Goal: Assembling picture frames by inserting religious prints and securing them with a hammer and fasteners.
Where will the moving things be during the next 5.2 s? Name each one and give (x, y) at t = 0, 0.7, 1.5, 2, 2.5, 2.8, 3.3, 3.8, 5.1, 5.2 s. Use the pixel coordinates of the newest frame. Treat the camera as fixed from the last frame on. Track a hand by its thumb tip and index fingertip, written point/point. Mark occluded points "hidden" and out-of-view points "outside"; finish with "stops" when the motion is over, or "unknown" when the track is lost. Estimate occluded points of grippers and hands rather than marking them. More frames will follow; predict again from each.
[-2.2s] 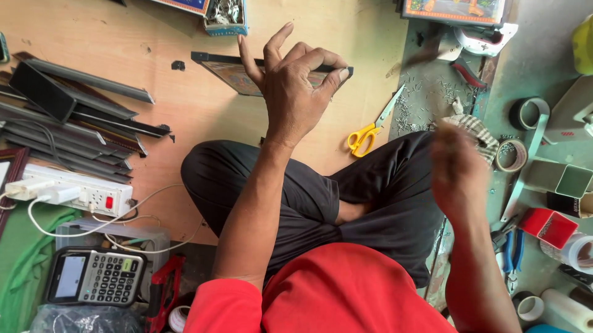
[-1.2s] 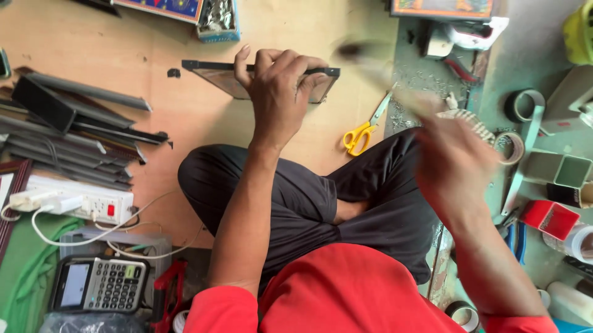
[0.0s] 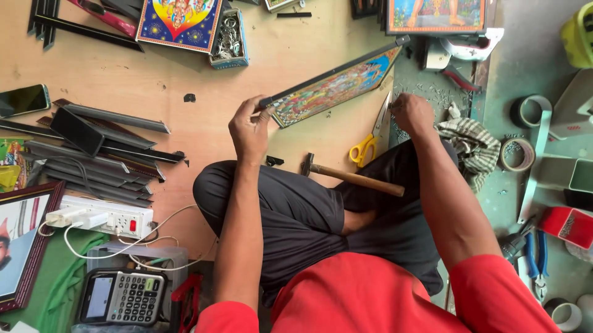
wooden-handled hammer: (352, 179) (352, 179) (352, 179) (348, 177) (319, 117) (323, 117) (316, 111) (340, 169) (352, 178) (352, 178)
framed orange and light-blue religious print: (334, 88) (336, 92) (369, 82) (350, 89) (355, 86) (358, 86) (352, 81) (334, 77) outside outside
framed dark-blue religious print with yellow heart: (181, 17) (181, 17) (181, 17) (181, 17) (181, 17) (181, 17) (181, 17) (181, 17) outside outside
left hand: (272, 107)/(267, 96) (266, 106)/(267, 97) (272, 108)/(270, 102) (267, 108)/(267, 104) (270, 107)/(269, 105) (269, 108)/(268, 104) (263, 105)/(222, 80) (265, 88)/(267, 87) (177, 25)/(162, 20) (150, 26)/(137, 21)
right hand: (392, 109)/(394, 105) (313, 95)/(317, 96) (273, 104)/(282, 103) (337, 181)/(331, 165) (323, 130)/(314, 102) (328, 129)/(313, 102) (324, 121)/(307, 96) (349, 148)/(357, 131) (415, 72)/(423, 55) (419, 66)/(418, 51)

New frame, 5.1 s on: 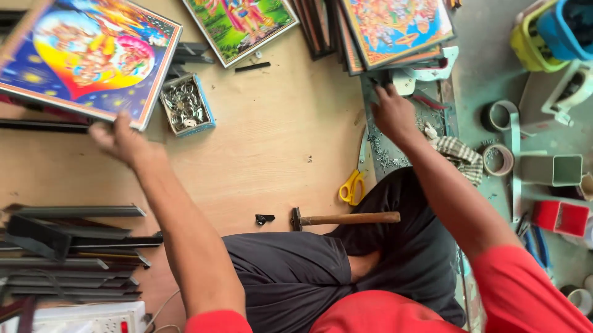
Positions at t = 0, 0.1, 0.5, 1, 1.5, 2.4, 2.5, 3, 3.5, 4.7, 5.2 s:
framed dark-blue religious print with yellow heart: (88, 57) (76, 56) (199, 167) (213, 193) (209, 196) (216, 193) (215, 193) (208, 196) (213, 194) (206, 196) (206, 196)
left hand: (125, 113)/(108, 111) (93, 129)/(79, 127) (144, 157)/(124, 154) (295, 177)/(282, 164) (305, 181)/(277, 174) (304, 180)/(268, 143) (307, 183)/(251, 140) (298, 174)/(275, 166) (299, 170)/(278, 162) (299, 171)/(282, 168) (290, 172)/(284, 166)
right hand: (374, 105)/(377, 88) (376, 98)/(372, 84) (368, 119)/(374, 115) (336, 166)/(333, 158) (303, 182)/(293, 173) (366, 158)/(368, 148) (369, 158)/(370, 152) (393, 129)/(390, 130) (397, 136)/(398, 125) (294, 168)/(293, 164) (295, 173)/(289, 166)

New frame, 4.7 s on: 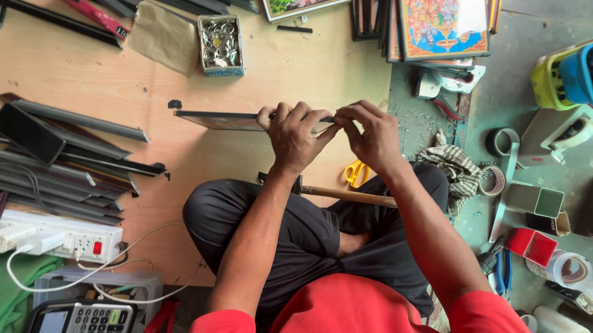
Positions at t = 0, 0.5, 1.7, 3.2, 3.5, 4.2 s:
wooden-handled hammer: (346, 195) (346, 195) (394, 138) (354, 183) stops
left hand: (341, 123)/(327, 116) (336, 120)/(332, 113) (331, 115)/(325, 111) (319, 121)/(304, 105) (319, 123)/(301, 107) (330, 120)/(312, 101)
right hand: (338, 118)/(339, 114) (340, 122)/(339, 112) (403, 156)/(406, 130) (571, 76)/(572, 70) unknown

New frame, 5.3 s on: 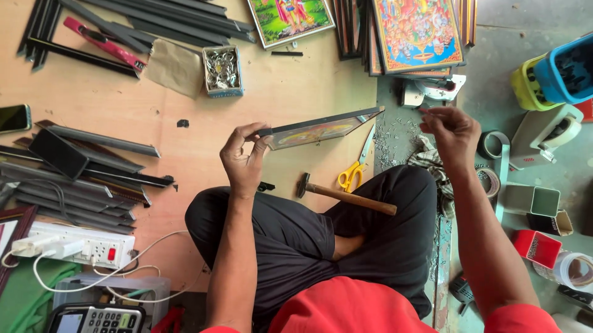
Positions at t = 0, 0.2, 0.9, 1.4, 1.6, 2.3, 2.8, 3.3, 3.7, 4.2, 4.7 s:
wooden-handled hammer: (347, 197) (347, 197) (347, 197) (347, 197) (347, 197) (352, 172) (339, 136) (318, 145) (333, 181) (331, 211) (331, 211)
framed dark-blue religious print with yellow heart: (320, 130) (322, 123) (315, 125) (327, 121) (320, 131) (311, 135) (315, 129) (323, 134) (306, 124) (263, 132) (264, 122)
left hand: (272, 134)/(264, 124) (272, 125)/(266, 120) (264, 133)/(262, 125) (277, 136)/(274, 130) (271, 133)/(270, 131) (269, 133)/(268, 131) (269, 136)/(268, 133) (268, 135)/(265, 132) (256, 131)/(252, 125) (211, 114)/(213, 106) (295, 118)/(278, 114)
right hand: (429, 117)/(428, 112) (410, 103)/(414, 105) (268, 128)/(266, 122) (283, 135)/(271, 117) (311, 153)/(309, 129) (354, 190)/(347, 167) (348, 155)/(336, 135) (344, 159)/(324, 140) (345, 192)/(331, 173) (431, 139)/(444, 148) (399, 96)/(394, 86)

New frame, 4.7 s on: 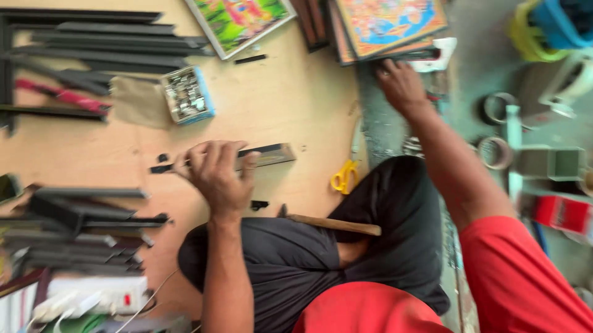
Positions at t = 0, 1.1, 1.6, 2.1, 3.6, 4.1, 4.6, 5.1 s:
framed dark-blue religious print with yellow heart: (227, 159) (223, 164) (217, 165) (222, 167) (212, 169) (209, 170) (220, 169) (209, 172)
left hand: (258, 151)/(243, 144) (292, 149)/(264, 149) (291, 150)/(267, 151) (294, 154)/(270, 143) (287, 150)/(270, 141) (279, 154)/(266, 146) (272, 150)/(273, 139) (288, 148)/(264, 145)
right hand: (385, 81)/(379, 70) (321, 142)/(319, 120) (332, 141)/(334, 133) (539, 150)/(534, 146) (372, 145)/(373, 123) (374, 127)/(375, 125) (385, 120)/(379, 116) (285, 148)/(286, 142)

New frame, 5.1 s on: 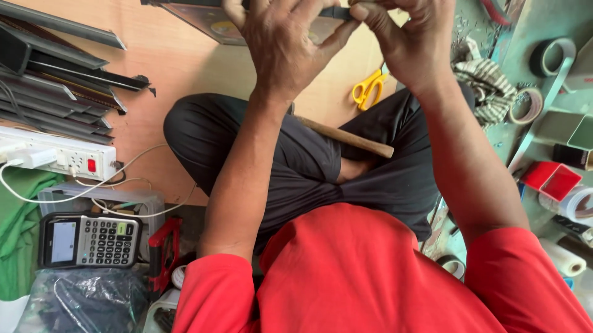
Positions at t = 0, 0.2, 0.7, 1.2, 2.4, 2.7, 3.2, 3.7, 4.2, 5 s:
wooden-handled hammer: (340, 136) (340, 136) (340, 136) (340, 136) (464, 30) (440, 26) (480, 19) (400, 40) (338, 130) (338, 130)
framed dark-blue religious print with yellow heart: (246, 19) (244, 14) (245, 7) (250, 3) (243, 6) (244, 5) (244, 3) (243, 10) outside (339, 3)
left hand: (358, 13)/outside (353, 13)/outside (350, 6)/outside (349, 3)/outside outside outside outside (330, 2)/outside outside (261, 24)/(256, 14)
right hand: (359, 9)/(362, 1) (349, 2)/(356, 5) (346, 4)/outside (328, 118)/(331, 95) (459, 63)/(464, 41) (459, 62)/(469, 23) (474, 65)/(475, 31) (436, 69)/(433, 34) (404, 66)/(412, 51) (438, 25)/(438, 28)

